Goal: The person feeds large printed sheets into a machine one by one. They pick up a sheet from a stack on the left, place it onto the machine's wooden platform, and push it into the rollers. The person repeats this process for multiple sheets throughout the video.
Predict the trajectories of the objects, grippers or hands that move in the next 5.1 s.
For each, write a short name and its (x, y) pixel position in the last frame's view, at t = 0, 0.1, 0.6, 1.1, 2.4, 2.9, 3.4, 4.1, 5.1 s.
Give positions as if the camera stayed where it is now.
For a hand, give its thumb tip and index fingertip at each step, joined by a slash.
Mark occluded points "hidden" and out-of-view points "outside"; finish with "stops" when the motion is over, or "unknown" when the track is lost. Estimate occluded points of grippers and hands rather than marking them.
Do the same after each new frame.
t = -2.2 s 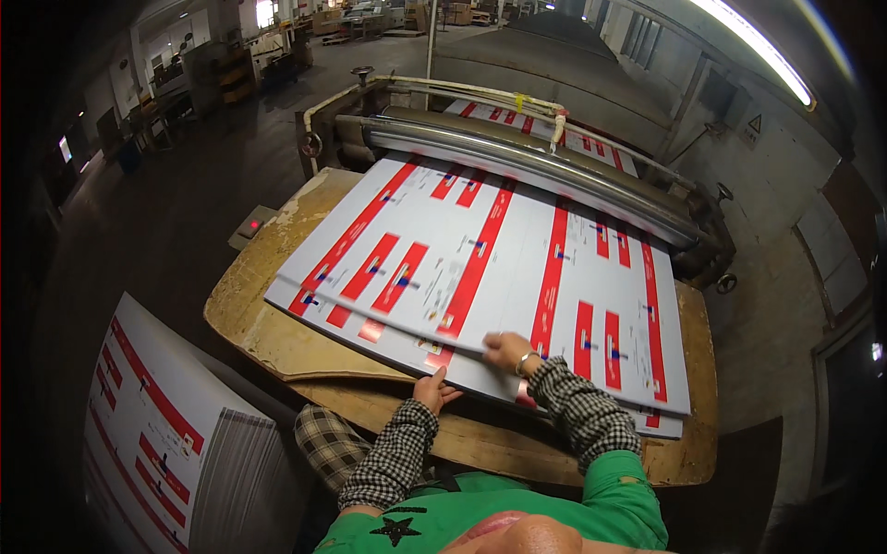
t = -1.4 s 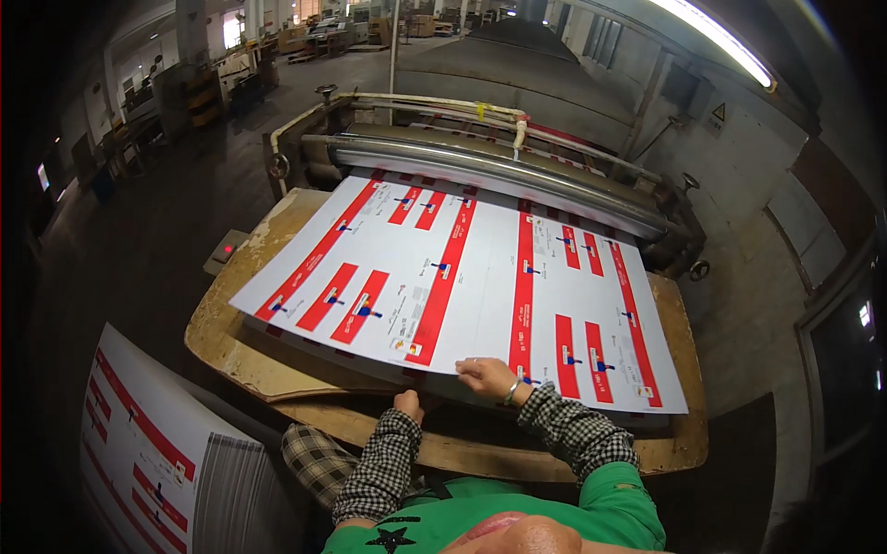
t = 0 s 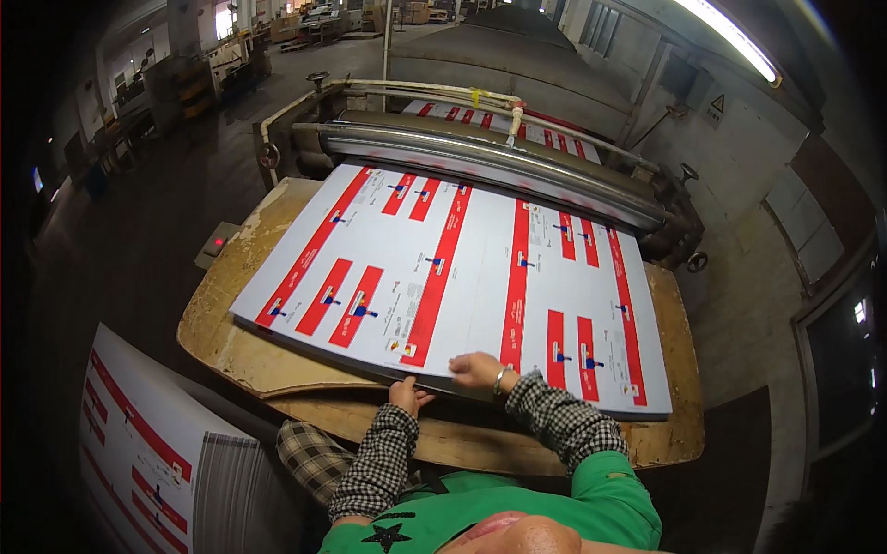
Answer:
red and white printed sheet: (475, 274) (478, 260) (494, 202) (494, 202) hidden hidden hidden hidden hidden
red and white printed sheet: hidden (446, 371) (473, 289) (474, 277) (492, 121) hidden hidden hidden hidden
red and white printed sheet: hidden hidden hidden hidden (472, 271) (491, 210) (491, 210) hidden hidden
red and white printed sheet: hidden hidden hidden hidden hidden (469, 291) (469, 291) (472, 278) (499, 128)
right hand: (457, 375)/(457, 367) (457, 355)/(462, 346) (455, 381)/(456, 370) (457, 382)/(455, 376) (452, 364)/(451, 359) (455, 394)/(454, 368) (455, 402)/(453, 363) (458, 377)/(461, 372) (451, 383)/(456, 377)

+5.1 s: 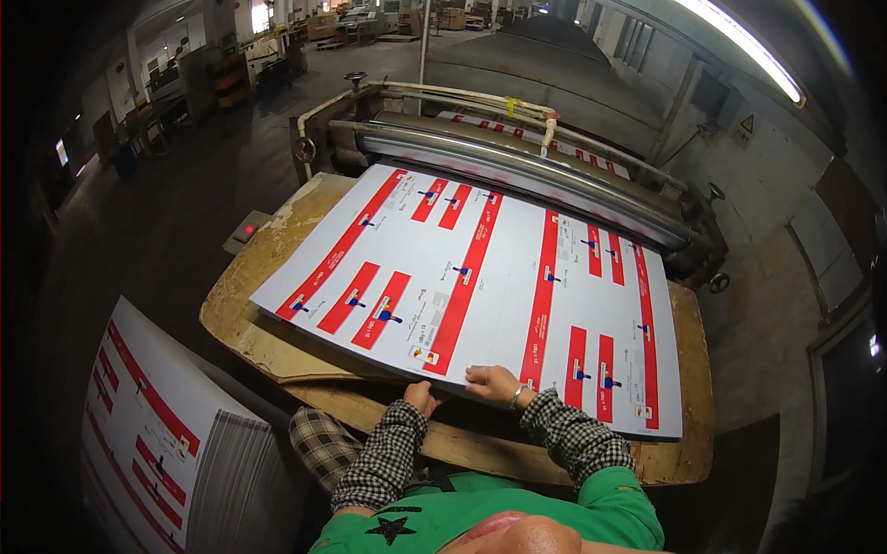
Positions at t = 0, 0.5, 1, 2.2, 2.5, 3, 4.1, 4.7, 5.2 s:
red and white printed sheet: (502, 285) (502, 211) (502, 211) hidden hidden hidden hidden hidden hidden
red and white printed sheet: hidden (487, 330) (500, 283) hidden hidden hidden hidden hidden hidden
red and white printed sheet: hidden hidden hidden (498, 279) (499, 281) (515, 221) hidden hidden hidden
red and white printed sheet: hidden hidden hidden hidden hidden hidden (486, 329) (500, 282) (535, 229)
right hand: (468, 384)/(475, 379) (461, 393)/(464, 358) (477, 375)/(474, 364) (478, 372)/(479, 365) (475, 381)/(475, 371) (470, 391)/(473, 370) (466, 397)/(466, 357) (471, 381)/(475, 376) (463, 394)/(463, 354)

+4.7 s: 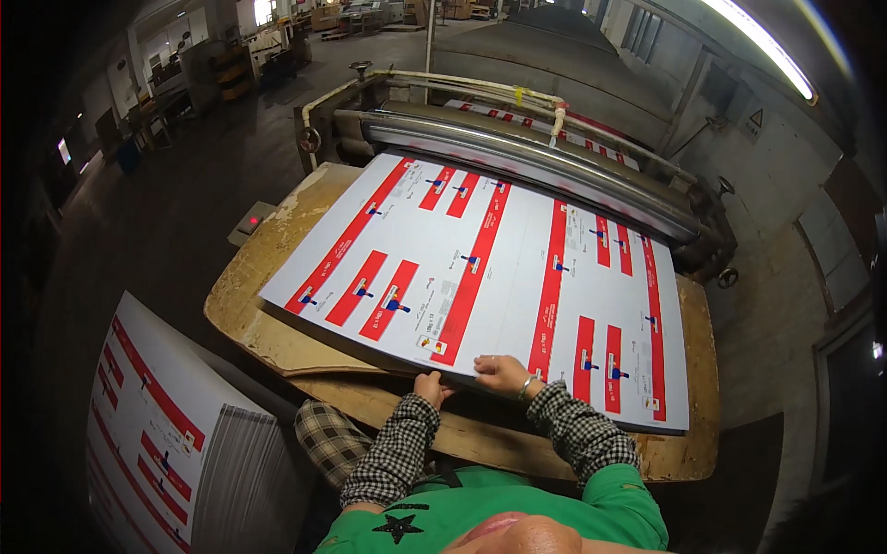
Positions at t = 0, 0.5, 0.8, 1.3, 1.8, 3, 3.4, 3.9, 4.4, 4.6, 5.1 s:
red and white printed sheet: (510, 274) (550, 223) (550, 223) (550, 223) hidden hidden hidden hidden hidden hidden hidden
red and white printed sheet: hidden (495, 326) (512, 280) (511, 277) (530, 220) hidden hidden hidden hidden hidden hidden
red and white printed sheet: hidden hidden hidden hidden hidden (503, 308) (514, 272) (523, 245) (523, 245) hidden hidden
right hand: (479, 375)/(482, 369) (471, 387)/(471, 347) (486, 356)/(483, 353) (479, 371)/(479, 367) (470, 391)/(470, 350) (468, 385)/(470, 353) (476, 363)/(477, 357) (474, 359)/(480, 331) (473, 379)/(477, 352) (476, 395)/(479, 352) (478, 385)/(482, 376)

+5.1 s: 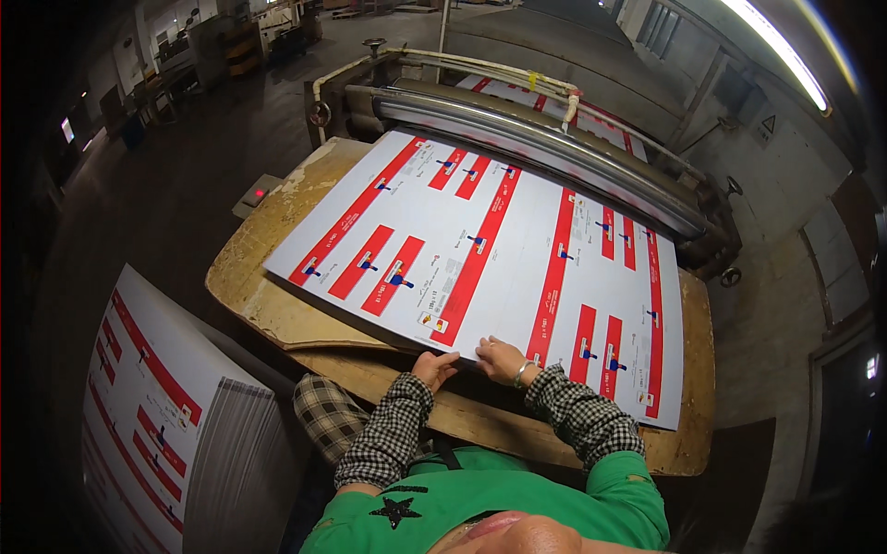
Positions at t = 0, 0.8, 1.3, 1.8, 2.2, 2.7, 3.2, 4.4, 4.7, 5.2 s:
red and white printed sheet: (516, 258) (514, 261) (510, 256) (527, 227) (549, 184) hidden hidden hidden hidden hidden
red and white printed sheet: hidden hidden hidden (480, 332) (520, 261) (514, 249) (535, 189) hidden hidden hidden
red and white printed sheet: hidden hidden hidden hidden hidden hidden hidden (508, 279) (510, 250) (522, 231)
right hand: (479, 364)/(483, 355) (477, 364)/(480, 344) (486, 346)/(485, 343) (479, 325)/(486, 316) (490, 348)/(485, 336) (483, 348)/(481, 337) (478, 365)/(476, 336) (482, 364)/(484, 340) (494, 335)/(491, 329) (491, 329)/(497, 317)

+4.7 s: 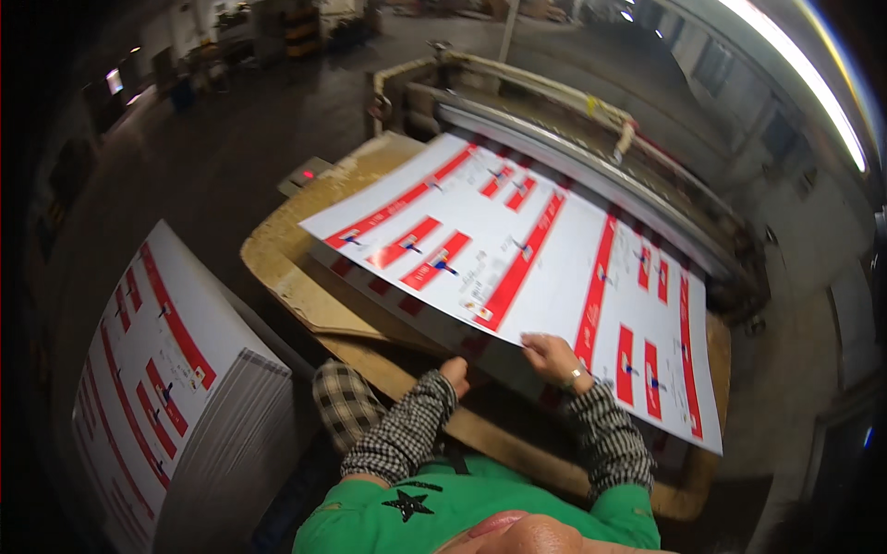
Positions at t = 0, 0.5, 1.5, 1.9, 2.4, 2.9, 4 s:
red and white printed sheet: (557, 270) (570, 253) (627, 143) hidden hidden hidden hidden
red and white printed sheet: hidden (512, 357) (568, 276) (569, 274) (583, 224) (583, 224) hidden
red and white printed sheet: hidden hidden hidden hidden (542, 312) (569, 269) hidden
left hand: (474, 358)/(483, 354) (483, 354)/(489, 356) (511, 373)/(506, 367) stops
right hand: (529, 351)/(526, 344) (524, 345)/(532, 335) (523, 362)/(524, 355) (520, 366)/(519, 361) (511, 375)/(513, 347) (527, 363)/(523, 353) (530, 359)/(525, 348)

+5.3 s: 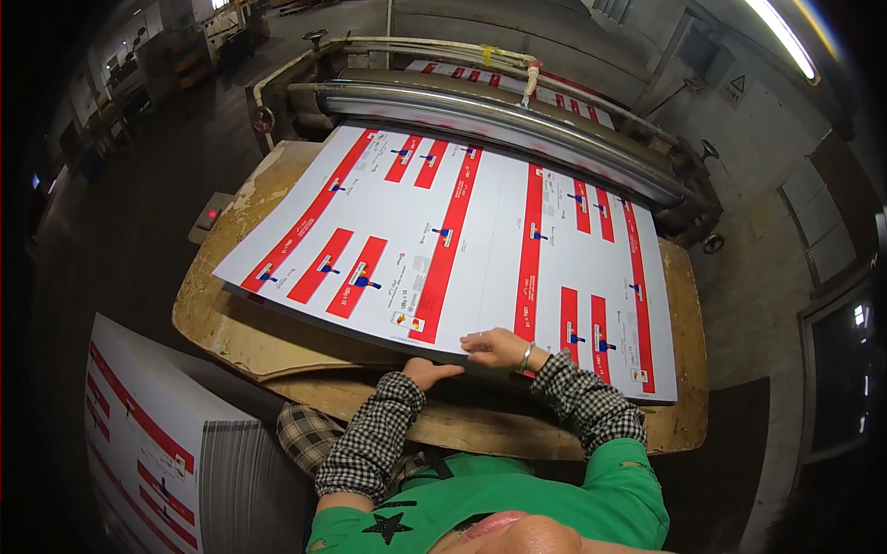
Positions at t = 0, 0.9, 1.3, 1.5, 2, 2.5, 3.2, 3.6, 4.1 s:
red and white printed sheet: hidden (484, 247) (492, 233) (496, 205) (496, 205) hidden hidden hidden hidden
red and white printed sheet: hidden hidden (465, 344) (465, 344) (492, 247) (496, 216) hidden hidden hidden
red and white printed sheet: hidden hidden hidden hidden hidden (457, 333) (496, 246) (505, 220) (514, 171)
red and white printed sheet: hidden hidden hidden hidden hidden hidden hidden (466, 339) (491, 263)
left hand: (459, 369)/(456, 357) (456, 369)/(451, 359) (459, 369)/(455, 352) (458, 370)/(453, 354) (454, 371)/(444, 366) (457, 365)/(451, 350) (450, 367)/(438, 364) (455, 365)/(448, 350) (444, 359)/(444, 352)
right hand: (474, 354)/(467, 342) (478, 350)/(470, 341) (473, 323)/(477, 310) (464, 369)/(456, 324) (474, 340)/(469, 335) (463, 338)/(464, 309) (475, 350)/(477, 346) (464, 321)/(471, 304) (467, 347)/(469, 340)

